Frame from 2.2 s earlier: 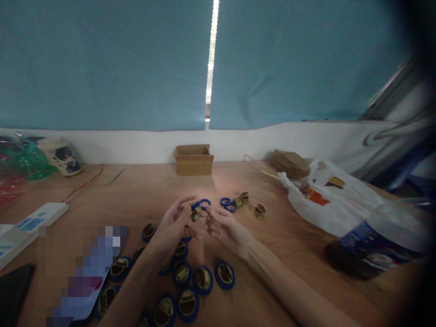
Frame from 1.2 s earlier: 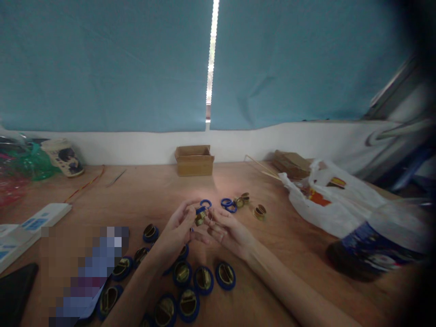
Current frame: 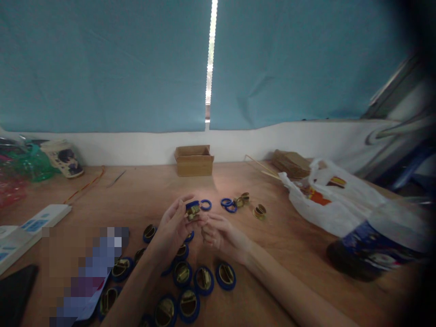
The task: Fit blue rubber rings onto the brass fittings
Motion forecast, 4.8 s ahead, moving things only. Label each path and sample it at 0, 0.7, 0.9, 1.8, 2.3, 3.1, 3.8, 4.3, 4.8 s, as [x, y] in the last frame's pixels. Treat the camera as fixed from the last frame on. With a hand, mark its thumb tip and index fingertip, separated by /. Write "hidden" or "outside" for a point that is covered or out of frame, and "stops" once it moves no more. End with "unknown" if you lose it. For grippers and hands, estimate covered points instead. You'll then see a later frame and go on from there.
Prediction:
brass fitting: [193, 213] [194, 214] [190, 210] [201, 221] [200, 220] [198, 221] [198, 223] stops
blue rubber ring: [192, 206] [193, 206] [190, 210] [202, 221] [202, 220] [198, 221] [198, 222] stops
left hand: [190, 201]/[194, 197] [192, 203]/[190, 195] [202, 217]/[187, 194] [208, 230]/[205, 205] [204, 229]/[205, 206] [201, 228]/[207, 215] [200, 229]/[206, 220] [196, 227]/[206, 218] [189, 228]/[200, 221]
right hand: [204, 220]/[203, 221] [208, 214]/[209, 226] [212, 205]/[215, 219] [210, 210]/[211, 217] [208, 212]/[212, 220] [204, 219]/[211, 226] [200, 225]/[209, 232] [201, 232]/[200, 239] [203, 236]/[199, 244]

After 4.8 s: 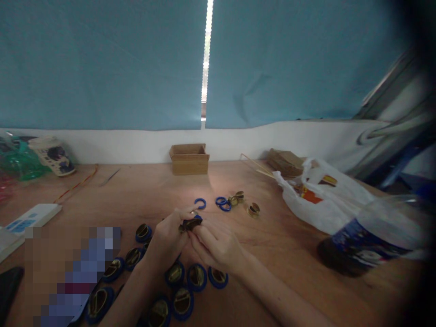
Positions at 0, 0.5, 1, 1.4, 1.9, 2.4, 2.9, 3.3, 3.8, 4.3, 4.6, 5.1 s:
brass fitting: [191, 223] [192, 217] [188, 213] [188, 212] [190, 221] [196, 239] [195, 243] stops
blue rubber ring: [193, 222] [192, 216] [188, 212] [188, 211] [190, 220] [197, 240] [195, 244] stops
brass fitting: [254, 210] [254, 210] [254, 210] [254, 210] [254, 210] [254, 210] [254, 210] [248, 214] [201, 222] [191, 213] [187, 210] [198, 215]
blue rubber ring: [200, 203] [200, 203] [200, 203] [200, 203] [200, 203] [200, 203] [200, 203] [200, 203] [200, 203] [204, 207] [208, 205] [200, 214]
left hand: [182, 226]/[192, 219] [189, 222]/[194, 210] [190, 220]/[189, 207] [189, 218]/[190, 204] [193, 224]/[192, 208] [198, 243]/[200, 238] [199, 246]/[195, 246] [200, 226]/[198, 232] [205, 229]/[209, 221] [194, 219]/[193, 204] [191, 213]/[188, 204] [199, 214]/[201, 204]
right hand: [195, 235]/[191, 243] [200, 228]/[189, 225] [200, 227]/[191, 220] [198, 228]/[189, 218] [202, 221]/[199, 213] [208, 211]/[210, 220] [252, 191]/[254, 195] [249, 206]/[247, 203] [206, 205]/[201, 212] [205, 212]/[203, 214] [214, 198]/[211, 207] [205, 204]/[204, 212]

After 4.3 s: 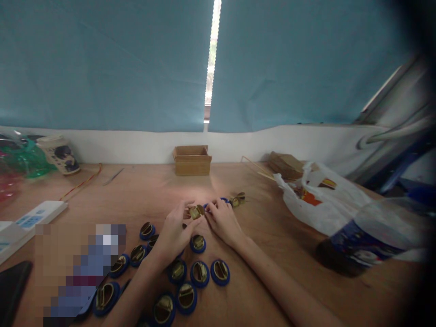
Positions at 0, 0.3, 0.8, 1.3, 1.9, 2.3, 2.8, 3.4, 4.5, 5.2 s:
brass fitting: [196, 212] [192, 208] [203, 213] [205, 217] [207, 217] [204, 219] [205, 221] [205, 221] [200, 214] [200, 214]
blue rubber ring: [206, 207] [211, 205] [204, 213] [204, 217] [205, 216] [203, 219] [203, 220] [203, 219] [199, 214] [200, 213]
left hand: [197, 218]/[196, 204] [194, 212]/[192, 204] [203, 213]/[204, 204] [205, 214]/[208, 206] [201, 214]/[208, 205] [199, 211]/[209, 207] [201, 213]/[208, 210] [201, 213]/[206, 209] [197, 209]/[196, 202] [202, 211]/[196, 202]
right hand: [208, 212]/[206, 214] [216, 198]/[214, 207] [208, 204]/[207, 211] [207, 208]/[206, 213] [208, 206]/[206, 213] [206, 208]/[205, 217] [208, 210]/[210, 222] [205, 206]/[210, 221] [205, 208]/[208, 211] [206, 212]/[211, 222]

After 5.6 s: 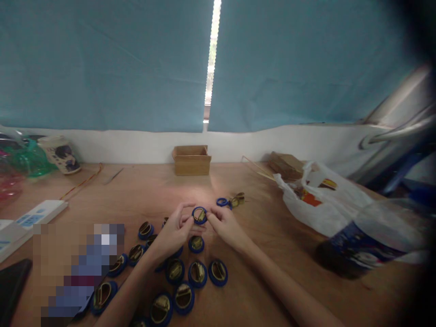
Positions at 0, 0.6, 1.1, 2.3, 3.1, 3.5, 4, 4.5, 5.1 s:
brass fitting: [199, 217] [200, 216] [199, 217] [199, 212] [199, 214] [200, 216] [198, 216] [193, 209] [195, 212]
right hand: [206, 214]/[211, 224] [208, 216]/[214, 224] [208, 217]/[206, 221] [203, 216]/[202, 220] [204, 216]/[202, 220] [205, 209]/[202, 218] [205, 210]/[206, 222] [204, 216]/[196, 208] [239, 197]/[235, 199]

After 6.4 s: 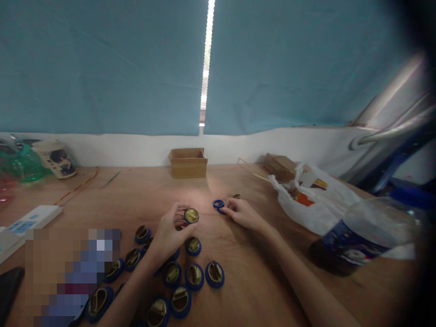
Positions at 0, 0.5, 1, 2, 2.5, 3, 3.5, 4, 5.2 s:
brass fitting: [191, 215] [191, 216] [193, 218] [194, 222] [194, 223] [194, 224] [196, 224] [197, 221] [198, 220]
blue rubber ring: [191, 216] [191, 216] [193, 219] [195, 222] [195, 223] [195, 224] [196, 224] [196, 221] [196, 220]
left hand: [197, 222]/[191, 209] [197, 224]/[192, 210] [197, 225]/[192, 210] [200, 232]/[197, 210] [201, 234]/[199, 202] [197, 234]/[200, 206] [199, 234]/[204, 208] [199, 225]/[199, 207] [200, 224]/[200, 206]
right hand: [220, 208]/[227, 214] [216, 206]/[218, 210] [213, 209]/[212, 213] [199, 216]/[205, 224] [197, 215]/[203, 226] [197, 222]/[206, 227] [198, 223]/[207, 229] [197, 212]/[204, 223] [200, 209]/[204, 222]

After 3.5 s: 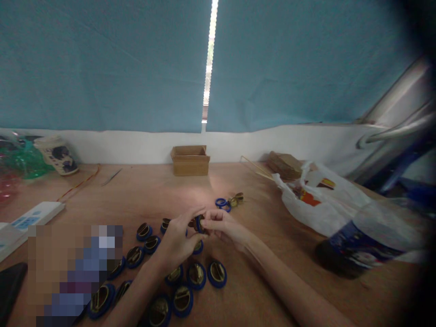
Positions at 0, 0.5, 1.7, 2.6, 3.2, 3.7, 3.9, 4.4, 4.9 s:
brass fitting: [198, 223] [199, 220] [200, 219] [199, 219] [198, 223] [192, 219] [190, 215] [193, 224] [195, 224]
blue rubber ring: [198, 223] [199, 220] [199, 219] [199, 219] [200, 221] [195, 218] [192, 215] [193, 226] [195, 226]
brass fitting: [234, 201] [234, 201] [234, 201] [234, 201] [234, 201] [234, 201] [234, 201] [232, 199] [233, 192]
left hand: [201, 233]/[207, 207] [201, 224]/[202, 206] [203, 223]/[203, 205] [203, 231]/[203, 204] [203, 229]/[197, 216] [197, 224]/[193, 211] [193, 220]/[191, 210] [195, 228]/[198, 221] [192, 217]/[192, 210]
right hand: [201, 222]/[209, 228] [200, 211]/[206, 222] [202, 208]/[207, 222] [203, 216]/[201, 219] [203, 212]/[201, 224] [219, 196]/[215, 206] [241, 187]/[236, 196] [229, 203]/[230, 194] [230, 193]/[232, 197]

